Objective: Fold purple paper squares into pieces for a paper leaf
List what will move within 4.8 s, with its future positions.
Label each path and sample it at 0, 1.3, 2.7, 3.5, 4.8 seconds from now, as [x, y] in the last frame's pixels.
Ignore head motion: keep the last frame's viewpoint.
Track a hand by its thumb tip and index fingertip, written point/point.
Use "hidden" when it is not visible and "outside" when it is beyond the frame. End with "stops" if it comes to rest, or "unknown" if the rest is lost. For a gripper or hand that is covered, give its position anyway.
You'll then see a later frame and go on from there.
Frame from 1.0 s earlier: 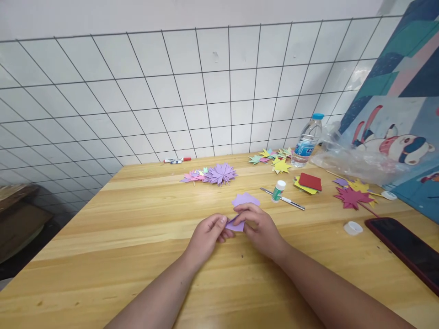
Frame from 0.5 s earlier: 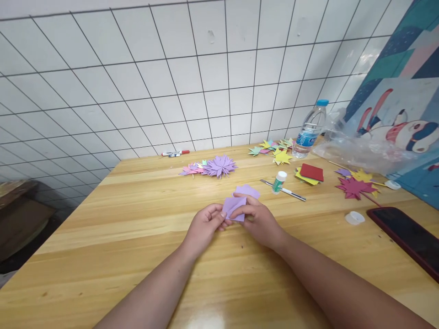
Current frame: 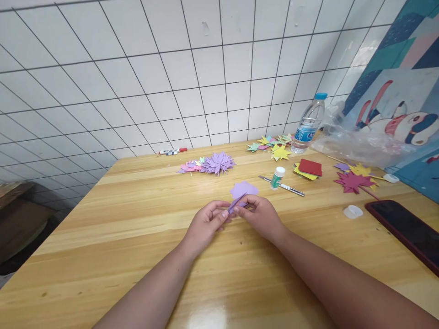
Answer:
left hand: [231, 212]/[231, 208] [231, 210]/[231, 215] [229, 213]/[230, 216] [230, 214]/[231, 217] [230, 214]/[232, 220]
right hand: [235, 207]/[235, 209] [234, 209]/[237, 193] [231, 213]/[232, 213] [237, 208]/[235, 199] [236, 210]/[232, 206]

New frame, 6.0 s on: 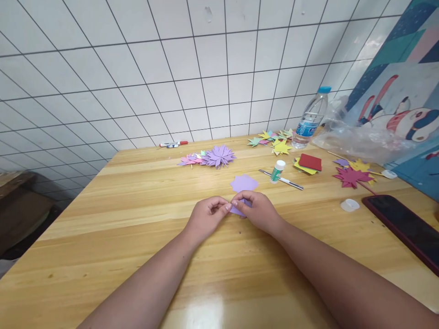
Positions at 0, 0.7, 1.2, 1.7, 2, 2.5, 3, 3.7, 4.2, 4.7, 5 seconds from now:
folded purple paper: [237, 209] [237, 211] [237, 207] [235, 201] [231, 203] [228, 205] [223, 200] [232, 209] [234, 213] [233, 211] [236, 210]
left hand: [231, 206]/[232, 210] [230, 207]/[232, 209] [227, 204]/[228, 207] [231, 206]/[230, 203] [229, 203]/[226, 204] [230, 204]/[228, 206] [226, 198]/[223, 201] [230, 204]/[228, 201] [229, 200]/[230, 209] [232, 205]/[231, 208] [230, 204]/[231, 209]
right hand: [234, 202]/[233, 206] [234, 205]/[233, 207] [239, 197]/[236, 200] [234, 203]/[238, 203] [232, 207]/[232, 202] [229, 214]/[232, 216] [229, 217]/[231, 217] [234, 203]/[233, 200] [235, 203]/[235, 204] [232, 202]/[235, 205] [235, 199]/[238, 202]

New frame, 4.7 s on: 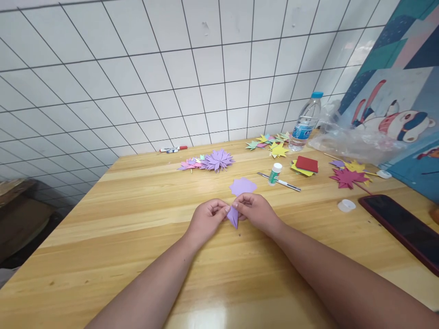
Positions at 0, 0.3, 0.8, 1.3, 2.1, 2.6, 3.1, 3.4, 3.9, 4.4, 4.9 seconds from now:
folded purple paper: [233, 215] [236, 213] [234, 219] [227, 205] [226, 202] [227, 206] [230, 207] [230, 209] [226, 212] [225, 215] [233, 223]
left hand: [231, 209]/[231, 212] [229, 208]/[230, 213] [230, 207]/[232, 211] [224, 202]/[225, 203] [221, 199]/[221, 194] [224, 206]/[218, 203] [224, 205]/[224, 202] [225, 204]/[229, 205] [224, 202]/[220, 194] [224, 201]/[223, 196] [225, 201]/[227, 210]
right hand: [232, 206]/[235, 208] [234, 202]/[238, 206] [233, 206]/[236, 210] [232, 212]/[230, 195] [237, 205]/[232, 202] [236, 210]/[232, 198] [240, 204]/[231, 195] [237, 201]/[232, 198] [233, 205]/[231, 211] [233, 207]/[229, 206] [232, 210]/[228, 198]

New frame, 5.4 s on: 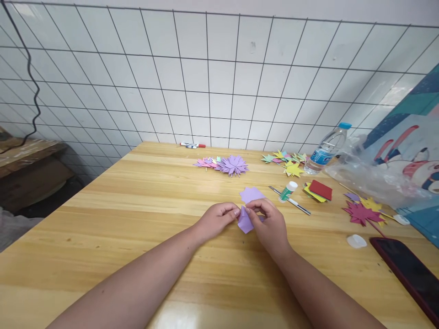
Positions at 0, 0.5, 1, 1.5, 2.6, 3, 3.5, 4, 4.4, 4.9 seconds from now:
folded purple paper: [244, 221] [242, 220] [236, 212] [239, 212] [244, 214] [244, 212] [244, 209] [243, 211] stops
left hand: [241, 210]/[239, 221] [241, 211]/[239, 219] [234, 203]/[234, 212] [235, 205]/[233, 214] [240, 224]/[244, 218] [237, 220]/[240, 223] [238, 215]/[240, 218] [238, 216]/[238, 220] [240, 213]/[239, 214] [242, 215]/[241, 216]
right hand: [249, 208]/[247, 207] [247, 210]/[243, 208] [245, 211]/[240, 200] [248, 206]/[244, 220] [247, 206]/[246, 210] [242, 213]/[242, 213] [243, 212]/[241, 207] [244, 209]/[242, 211] stops

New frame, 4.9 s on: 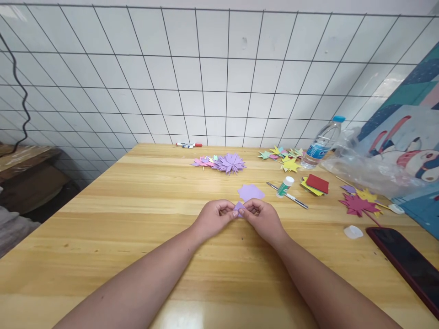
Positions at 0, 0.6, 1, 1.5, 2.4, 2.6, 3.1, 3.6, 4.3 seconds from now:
folded purple paper: [239, 209] [240, 217] [239, 217] [241, 217] [241, 220] [240, 217] [239, 216] [241, 209] [236, 206]
right hand: [239, 209]/[241, 211] [241, 210]/[240, 209] [244, 211]/[238, 212] [243, 207]/[239, 208] [240, 211]/[241, 218] [244, 207]/[241, 213] [242, 212]/[240, 215] [241, 208]/[241, 210] [243, 217]/[232, 215]

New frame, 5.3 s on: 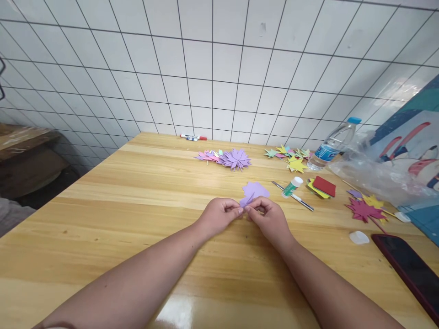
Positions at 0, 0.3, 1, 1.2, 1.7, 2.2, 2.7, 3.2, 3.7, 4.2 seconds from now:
folded purple paper: [246, 200] [244, 201] [246, 203] [246, 205] [245, 207] [245, 210] [239, 200] stops
left hand: [245, 211]/[244, 217] [242, 210]/[241, 216] [243, 212]/[241, 219] [243, 210]/[242, 212] [243, 209]/[243, 211] [239, 207]/[240, 209] [241, 202]/[238, 203] [244, 205]/[240, 201] [245, 209]/[243, 201] [246, 208]/[244, 204]
right hand: [245, 207]/[248, 210] [244, 209]/[248, 202] [244, 211]/[253, 216] [244, 214]/[254, 217] [246, 206]/[248, 212] [247, 215]/[244, 210] [252, 208]/[246, 202] [249, 208]/[243, 207] [248, 206]/[250, 196] [247, 207]/[247, 201]

